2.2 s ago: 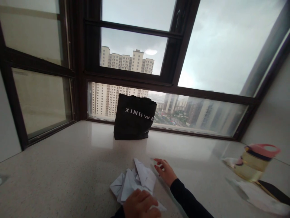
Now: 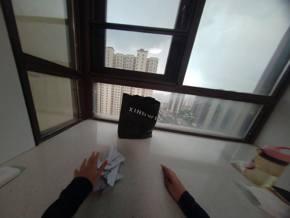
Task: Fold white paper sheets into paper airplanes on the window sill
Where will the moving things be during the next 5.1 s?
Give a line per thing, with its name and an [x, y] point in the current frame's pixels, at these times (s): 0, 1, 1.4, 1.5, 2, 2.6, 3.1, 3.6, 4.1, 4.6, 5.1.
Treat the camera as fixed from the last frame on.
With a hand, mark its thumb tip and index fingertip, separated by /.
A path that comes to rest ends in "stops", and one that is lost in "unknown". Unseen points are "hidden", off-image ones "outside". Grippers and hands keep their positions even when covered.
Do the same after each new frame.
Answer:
left hand: [104, 163]/[99, 154] [114, 156]/[113, 147] [120, 169]/[120, 158] [117, 165]/[119, 157] [129, 170]/[130, 156] [146, 194]/[143, 177] stops
right hand: [168, 180]/[161, 167] [168, 180]/[162, 168] [168, 180]/[162, 167] [168, 180]/[162, 167] [166, 178]/[161, 167] [153, 194]/[149, 175] unknown

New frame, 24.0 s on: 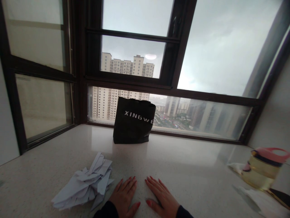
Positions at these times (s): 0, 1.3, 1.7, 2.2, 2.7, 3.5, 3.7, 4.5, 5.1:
pile of white folded paper airplanes: [86, 184] [86, 184] [86, 184] [86, 184] [86, 184] [86, 184] [86, 184] [86, 184] [111, 192]

